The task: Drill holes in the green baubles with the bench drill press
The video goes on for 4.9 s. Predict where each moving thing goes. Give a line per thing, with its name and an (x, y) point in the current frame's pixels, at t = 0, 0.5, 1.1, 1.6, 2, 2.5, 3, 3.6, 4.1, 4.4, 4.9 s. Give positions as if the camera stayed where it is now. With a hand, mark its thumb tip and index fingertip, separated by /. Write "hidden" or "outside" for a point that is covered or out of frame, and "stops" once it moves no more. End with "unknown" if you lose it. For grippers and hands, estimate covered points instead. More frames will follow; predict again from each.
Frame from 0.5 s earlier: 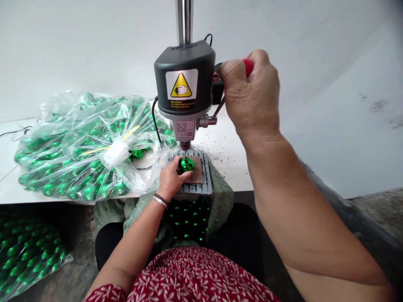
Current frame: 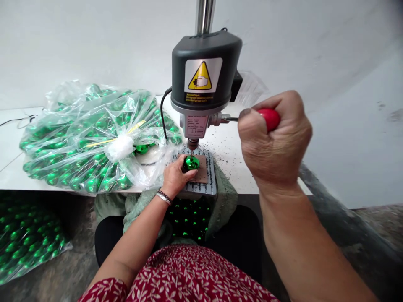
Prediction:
shiny green bauble: (191, 164) (191, 164) (190, 163) (176, 201) hidden hidden hidden hidden hidden hidden hidden
shiny green bauble: (142, 148) (142, 148) (142, 148) (142, 148) (145, 145) (167, 161) (175, 159) (169, 174) (181, 167) (185, 165) (188, 163)
drill press lever with red knob: (266, 119) (255, 142) (271, 98) (273, 77) (275, 76) (274, 76) (273, 75) (273, 77) (274, 77) (274, 77) (270, 52)
left hand: (195, 171)/(190, 158) (195, 171)/(190, 158) (195, 170)/(190, 160) (163, 170)/(164, 162) (145, 152)/(143, 142) (167, 163)/(169, 158) (172, 153)/(179, 158) (164, 173)/(173, 160) (185, 170)/(182, 160) (191, 168)/(188, 158) (193, 170)/(190, 156)
right hand: (250, 111)/(256, 119) (241, 132)/(245, 138) (248, 98)/(251, 110) (253, 71)/(256, 83) (253, 67)/(255, 82) (256, 64)/(260, 83) (258, 62)/(261, 82) (256, 66)/(260, 84) (259, 63)/(261, 83) (262, 62)/(260, 82) (254, 40)/(263, 66)

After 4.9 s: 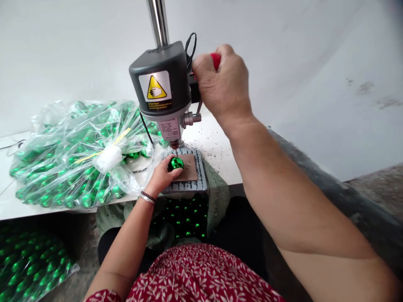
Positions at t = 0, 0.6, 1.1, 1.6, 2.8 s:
drill press lever with red knob: (213, 61) (211, 61) (212, 61) (214, 67) (216, 140)
right hand: (199, 53)/(211, 72) (199, 50)/(206, 68) (199, 54)/(211, 70) (198, 62)/(211, 76) (203, 133)/(207, 135)

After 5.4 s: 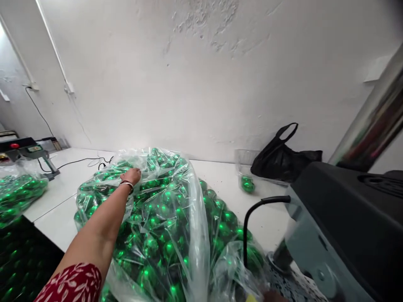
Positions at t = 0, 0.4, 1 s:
clear plastic bag of green baubles with yellow tie: (165, 228) (159, 245) (151, 230)
left hand: (141, 168)/(141, 169) (104, 65)/(98, 82) (94, 106)/(95, 109)

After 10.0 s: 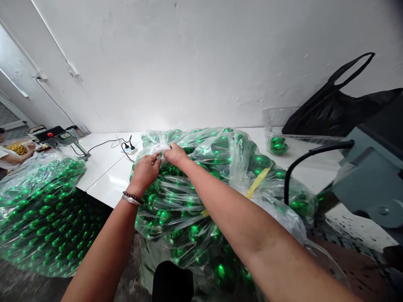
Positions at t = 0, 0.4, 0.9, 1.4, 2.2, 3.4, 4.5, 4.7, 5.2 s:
shiny green bauble: hidden hidden hidden hidden hidden hidden (276, 259) outside outside
clear plastic bag of green baubles with yellow tie: (214, 204) (214, 202) (216, 201) (218, 192) (211, 212) (233, 222) (224, 213) stops
left hand: (159, 158)/(158, 153) (159, 157)/(164, 155) (161, 156)/(164, 158) (159, 154)/(162, 156) (195, 265)/(165, 240) (254, 236)/(251, 214) (292, 280)/(266, 236) outside/(306, 277) outside
right hand: (161, 149)/(165, 149) (158, 147)/(160, 150) (159, 151)/(162, 153) (160, 158)/(156, 146) outside/(312, 292) (241, 291)/(233, 266) outside/(308, 285) outside/(340, 295) outside

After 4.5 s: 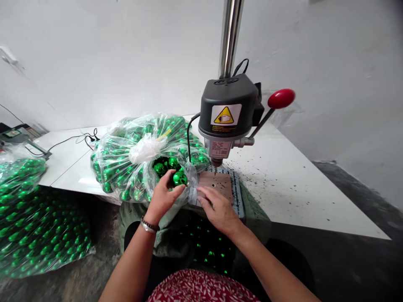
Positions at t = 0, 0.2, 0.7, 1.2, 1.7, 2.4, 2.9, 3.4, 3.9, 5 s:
shiny green bauble: (179, 180) (192, 193) (221, 209) (208, 180) (212, 180) stops
drill press lever with red knob: (281, 99) (281, 99) (281, 99) (281, 99) (281, 99) (281, 99) (279, 92) (283, 143) (282, 150) (290, 120)
left hand: (183, 186)/(178, 171) (195, 202)/(189, 182) (211, 203)/(218, 214) (213, 183)/(210, 178) (217, 186)/(210, 175) (219, 189)/(212, 174) (219, 189)/(211, 174) (220, 189)/(213, 176) (220, 189)/(212, 175) (220, 190)/(214, 178)
right hand: (199, 196)/(195, 189) (202, 203)/(200, 184) (219, 217)/(221, 197) (226, 193)/(222, 183) (238, 195)/(233, 192) (291, 132)/(284, 130) (268, 79)/(270, 103) (276, 135)/(276, 144) (264, 142)/(267, 147) (270, 117)/(274, 125)

